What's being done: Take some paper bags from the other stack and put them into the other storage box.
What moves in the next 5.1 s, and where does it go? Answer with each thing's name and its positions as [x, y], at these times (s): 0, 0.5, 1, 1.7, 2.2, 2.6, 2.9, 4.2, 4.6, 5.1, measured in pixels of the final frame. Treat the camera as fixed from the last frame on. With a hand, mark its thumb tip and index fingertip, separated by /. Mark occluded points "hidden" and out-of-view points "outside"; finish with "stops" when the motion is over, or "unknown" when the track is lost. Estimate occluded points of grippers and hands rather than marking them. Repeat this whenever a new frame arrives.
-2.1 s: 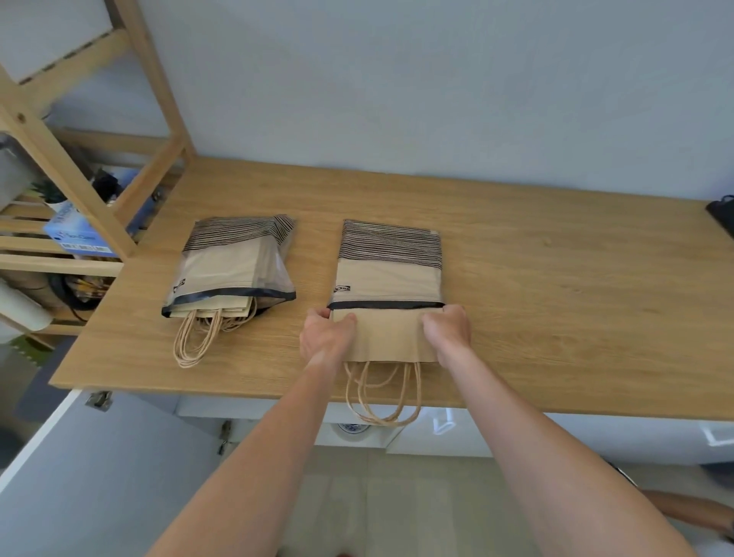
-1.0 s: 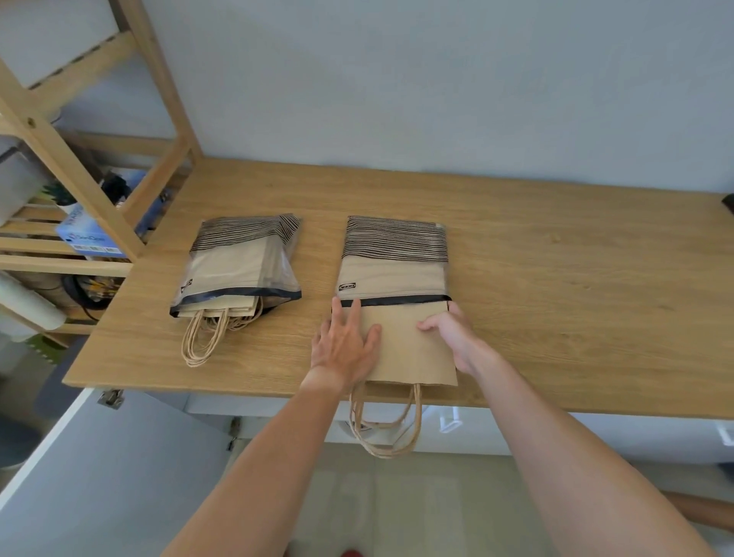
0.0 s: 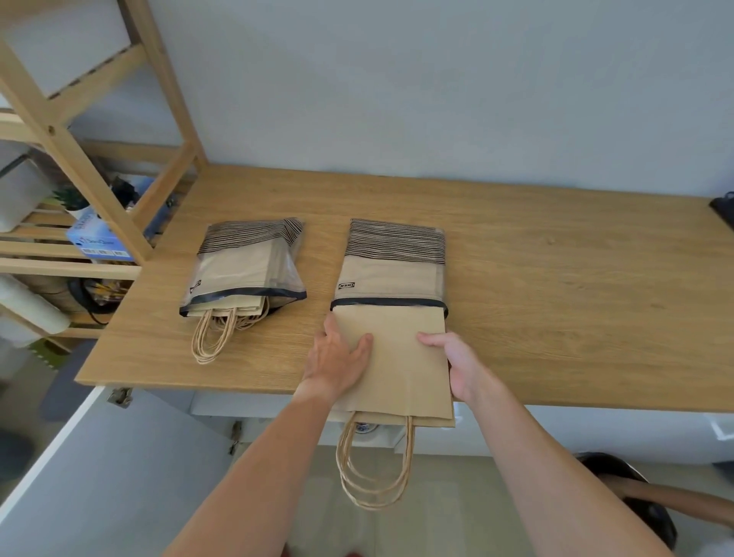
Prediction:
bunch of brown paper bags: [393, 362] [382, 399] [316, 352] [281, 304] [269, 304] [267, 307] [262, 305] [284, 274] [294, 307] [284, 318]
left hand: [368, 333]/[331, 313] [353, 366]/[320, 346] [308, 336]/[310, 354] [265, 278]/[271, 274] [280, 270]/[267, 249] [238, 275]/[254, 247] [273, 287]/[249, 245] [254, 278]/[228, 246] [258, 302]/[242, 280] [254, 293]/[246, 255]
right hand: [413, 342]/[413, 335] [400, 372]/[391, 376] [317, 339]/[314, 336] [288, 242]/[289, 258] [290, 236]/[271, 263] [302, 232]/[305, 260] [277, 228]/[282, 259] [305, 282]/[322, 268] [308, 313]/[332, 289] [322, 298]/[340, 272]

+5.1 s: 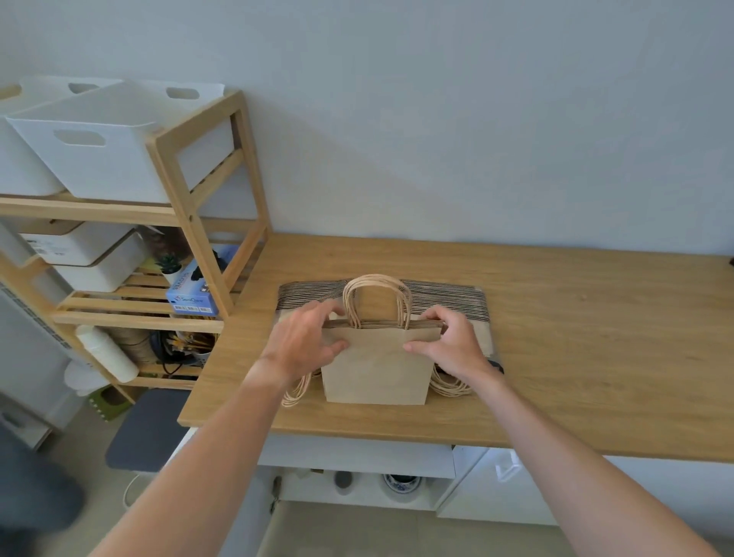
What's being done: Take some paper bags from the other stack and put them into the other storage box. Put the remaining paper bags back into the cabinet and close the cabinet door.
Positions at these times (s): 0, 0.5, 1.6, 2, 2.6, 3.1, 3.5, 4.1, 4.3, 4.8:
bunch of brown paper bags: [377, 364] [379, 366] [89, 77] [116, 118] [126, 115] [140, 129] [136, 123] [136, 123] [136, 123] hidden
left hand: [349, 343]/[342, 313] [353, 347]/[359, 329] [61, 86]/[67, 89] [96, 126]/[104, 103] [120, 122]/[120, 120] [98, 96]/[91, 86] [97, 88]/[78, 67] [201, 146]/[193, 129] [230, 182]/[224, 163] [281, 306]/[273, 295]
right hand: [403, 348]/[417, 326] [408, 353]/[398, 330] [148, 76]/[141, 80] [168, 120]/[163, 115] [170, 159]/[176, 146] [168, 164]/[170, 145] [137, 100]/[163, 79] [254, 192]/[273, 171] [285, 233]/[305, 215] [304, 314]/[334, 290]

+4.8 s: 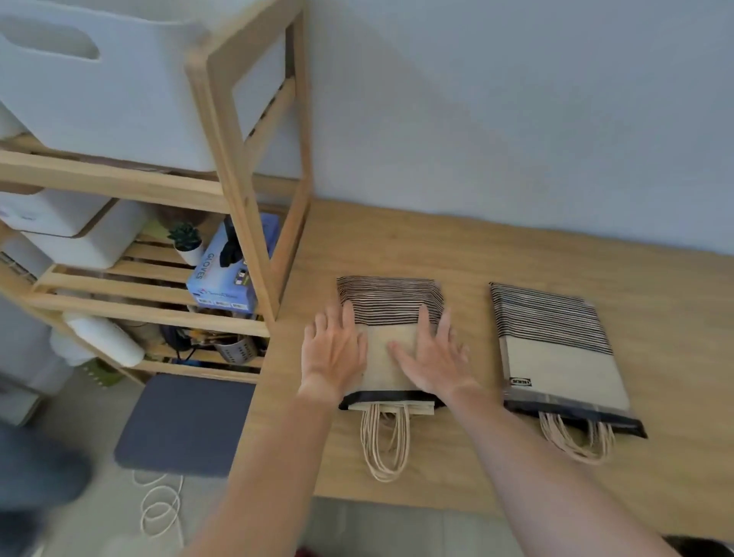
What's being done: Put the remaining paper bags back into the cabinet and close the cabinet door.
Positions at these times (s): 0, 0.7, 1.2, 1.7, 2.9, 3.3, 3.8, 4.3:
striped plastic pack of narrow paper bags: [388, 341] [423, 390] outside outside [349, 464] [377, 510] stops
left hand: [361, 329]/[343, 306] [390, 386]/[367, 355] outside/[397, 527] outside [342, 434]/[328, 409] [336, 486]/[320, 464] outside [538, 439]/[506, 394]
right hand: [391, 340]/[424, 305] [421, 402]/[449, 364] outside/[475, 502] outside [352, 438]/[370, 410] [366, 489]/[388, 449] outside [595, 439]/[635, 402]

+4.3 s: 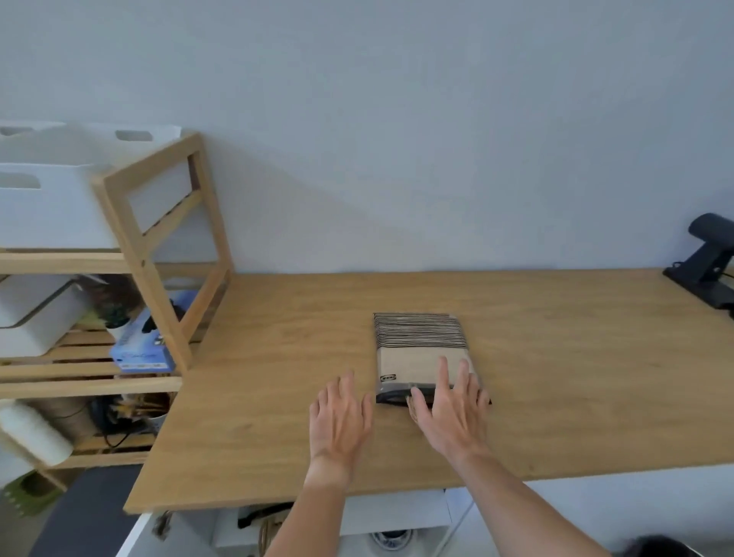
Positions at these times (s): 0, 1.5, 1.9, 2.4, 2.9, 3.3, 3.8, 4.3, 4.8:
striped plastic pack of wide paper bags: [424, 355] [380, 473] outside outside [371, 476] [368, 452] [371, 475] stops
white cabinet door: [166, 537] [166, 537] [166, 537] [166, 537] [166, 537] [166, 537] [166, 537] [166, 537] outside
left hand: [368, 392]/[351, 369] [349, 507]/[338, 467] outside outside [360, 495]/[347, 474] [359, 470]/[344, 454] outside/[261, 540] outside outside
right hand: [416, 389]/[445, 359] [388, 500]/[424, 457] outside outside [370, 490]/[396, 469] [367, 464]/[394, 450] outside/[341, 530] outside outside

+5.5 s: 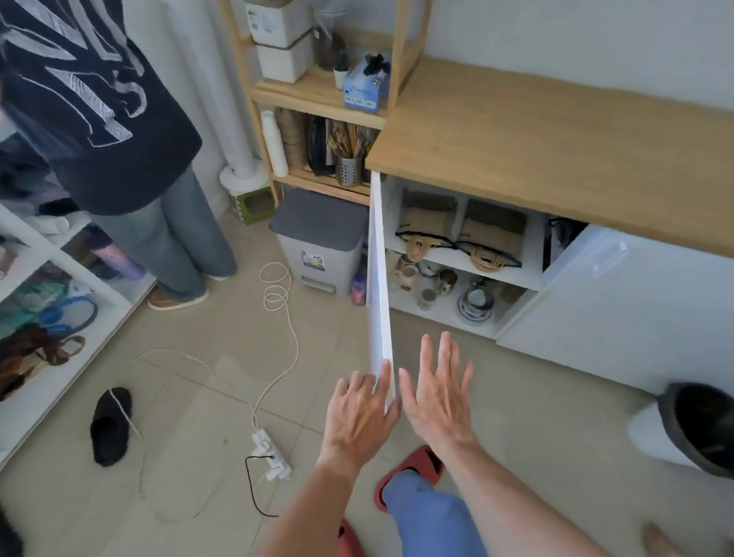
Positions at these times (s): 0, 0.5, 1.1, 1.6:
white cabinet door: [380, 293] [458, 278] [505, 236] [510, 221]
left hand: [395, 398]/[381, 368] [506, 363]/[505, 333] [578, 285]/[577, 250] [573, 256]/[580, 220]
right hand: [406, 369]/[429, 343] [555, 350]/[575, 345] [626, 277]/[643, 274] [626, 253]/[638, 244]

